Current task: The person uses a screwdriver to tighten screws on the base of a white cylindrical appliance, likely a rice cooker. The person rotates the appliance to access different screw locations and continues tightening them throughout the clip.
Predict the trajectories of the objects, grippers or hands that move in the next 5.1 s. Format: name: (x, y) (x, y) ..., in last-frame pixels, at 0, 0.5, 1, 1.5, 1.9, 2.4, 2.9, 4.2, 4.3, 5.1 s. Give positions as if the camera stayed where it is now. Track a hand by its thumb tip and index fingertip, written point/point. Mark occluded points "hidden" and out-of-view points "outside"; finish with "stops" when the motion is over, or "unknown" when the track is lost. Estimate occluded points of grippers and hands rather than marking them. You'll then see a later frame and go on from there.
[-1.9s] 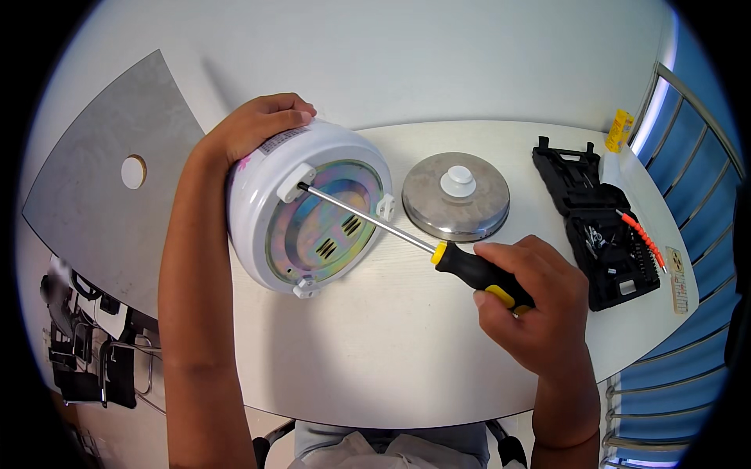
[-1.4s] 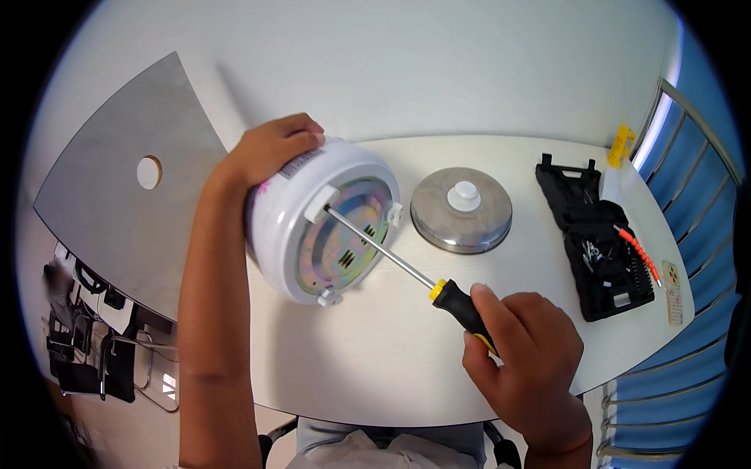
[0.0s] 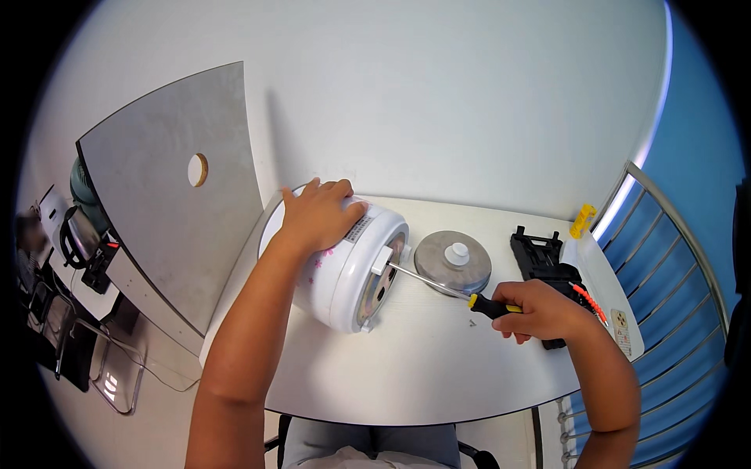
right hand: (495, 329)/(498, 321) (494, 328)/(504, 309) (493, 323)/(507, 311) (500, 317)/(501, 314) (497, 318)/(510, 301) (497, 321)/(498, 313) (499, 332)/(496, 305) (500, 320)/(507, 303) (504, 321)/(503, 314) (495, 333)/(495, 318)

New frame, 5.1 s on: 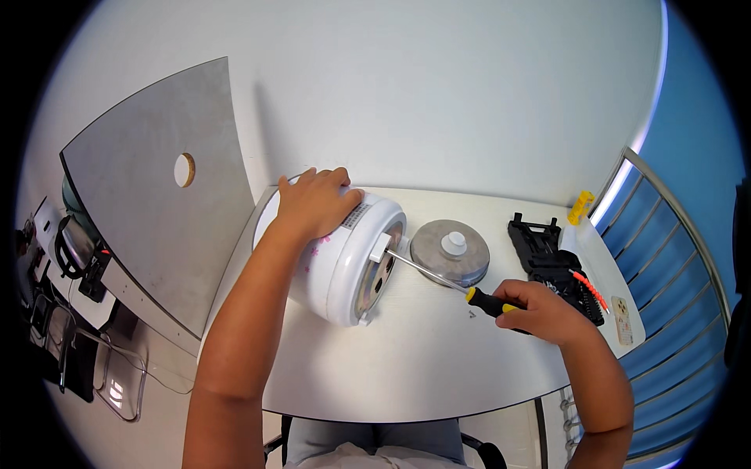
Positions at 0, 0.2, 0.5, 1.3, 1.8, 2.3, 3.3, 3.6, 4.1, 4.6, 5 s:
right hand: (495, 327)/(494, 311) (491, 323)/(495, 305) (500, 322)/(496, 306) (501, 315)/(500, 296) (492, 316)/(499, 298) (502, 312)/(508, 284) (490, 327)/(497, 308) (503, 315)/(503, 296) (500, 315)/(503, 289) (497, 320)/(499, 301) (492, 325)/(494, 296)

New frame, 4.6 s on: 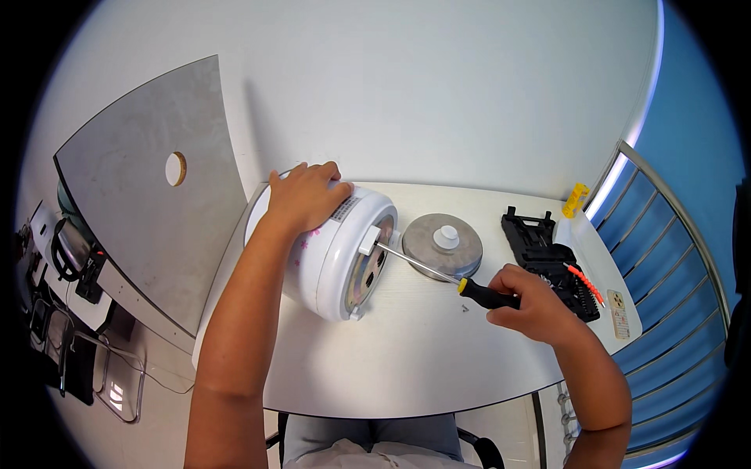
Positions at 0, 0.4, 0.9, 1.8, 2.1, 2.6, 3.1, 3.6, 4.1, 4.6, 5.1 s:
white rice cooker: (324, 245) (324, 246) (324, 245) (324, 246) (336, 252) (334, 252) (333, 251) (334, 252) (334, 251) (338, 251) (329, 249)
black and yellow screwdriver: (462, 285) (461, 286) (464, 280) (458, 285) (449, 299) (423, 320) (440, 325) (427, 317) (427, 316) (437, 309) (463, 294)
left hand: (347, 188)/(331, 185) (346, 189)/(333, 186) (347, 187)/(331, 185) (345, 185)/(332, 183) (336, 189)/(331, 181) (330, 183)/(329, 178) (337, 179)/(335, 178) (332, 182)/(335, 177) (333, 182)/(335, 179) (341, 187)/(336, 181) (354, 191)/(341, 187)
right hand: (491, 314)/(492, 295) (485, 319)/(487, 289) (497, 305)/(495, 283) (489, 319)/(490, 285) (482, 337)/(494, 309) (451, 369)/(452, 368) (465, 368)/(473, 361) (452, 364)/(458, 359) (446, 377)/(474, 361) (491, 380)/(476, 326) (503, 315)/(481, 318)

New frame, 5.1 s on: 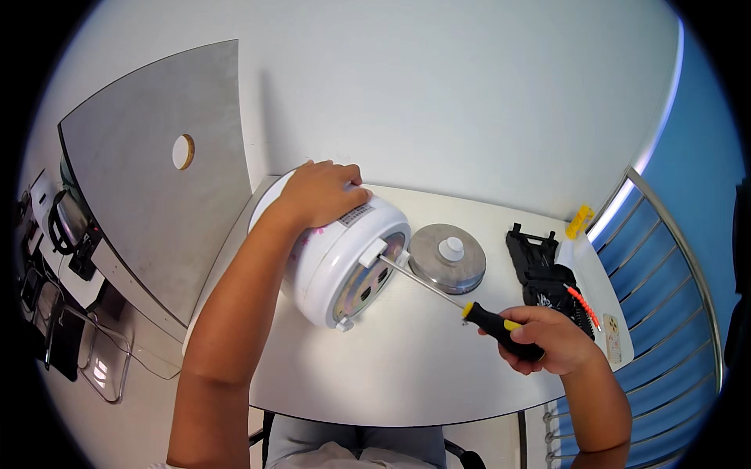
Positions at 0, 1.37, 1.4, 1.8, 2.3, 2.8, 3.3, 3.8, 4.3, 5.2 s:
right hand: (506, 334)/(483, 335) (501, 337)/(490, 338) (501, 336)/(491, 337) (481, 341)/(499, 324) (493, 338)/(501, 320) (489, 338)/(506, 321) (502, 339)/(499, 326) (491, 334)/(503, 319) (502, 334)/(488, 336) (492, 333)/(502, 333)

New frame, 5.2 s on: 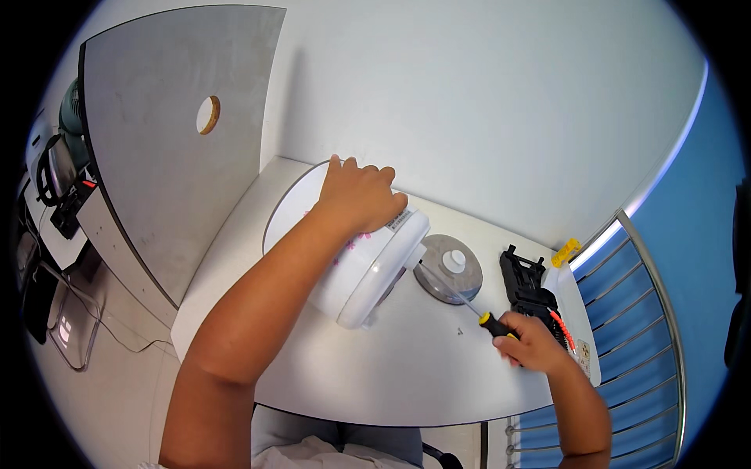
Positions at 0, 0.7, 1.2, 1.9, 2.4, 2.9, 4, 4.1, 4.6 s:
right hand: (492, 344)/(500, 344) (492, 332)/(509, 327) (500, 329)/(498, 329) (509, 330)/(506, 334) (491, 338)/(503, 320) (499, 332)/(511, 312) (504, 335)/(514, 320) (503, 332)/(516, 315) (497, 334)/(509, 317)

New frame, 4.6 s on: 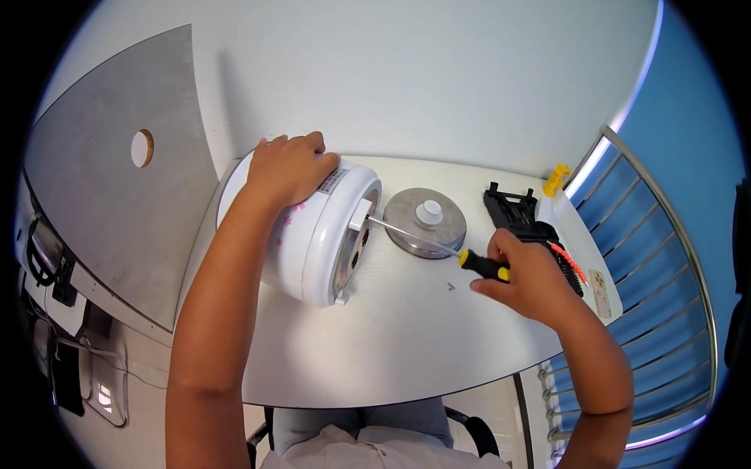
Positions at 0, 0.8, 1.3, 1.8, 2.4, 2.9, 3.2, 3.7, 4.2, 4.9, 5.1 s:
white rice cooker: (304, 226) (310, 226) (314, 228) (319, 226) (303, 236) (303, 237) (301, 239) (346, 231) (324, 228) (298, 264) (314, 270)
black and yellow screwdriver: (464, 257) (460, 285) (446, 269) (370, 196) (383, 196) (387, 202) (382, 214) (462, 221) (431, 236) (484, 211) (510, 273)
left hand: (329, 160)/(315, 160) (331, 157)/(319, 155) (319, 158)/(328, 155) (340, 156)/(334, 153) (335, 162)/(321, 164) (332, 166)/(315, 167) (328, 166)/(318, 162) (350, 224)/(347, 170) (304, 232)/(327, 174) (267, 293)/(248, 253) (269, 301)/(248, 268)
right hand: (483, 285)/(494, 263) (486, 314)/(485, 284) (446, 302)/(454, 283) (356, 219)/(358, 231) (359, 210)/(363, 229) (362, 215)/(370, 235) (375, 235)/(364, 238) (460, 251)/(450, 225) (433, 273)/(429, 249) (595, 247)/(583, 207) (675, 308)/(665, 257)

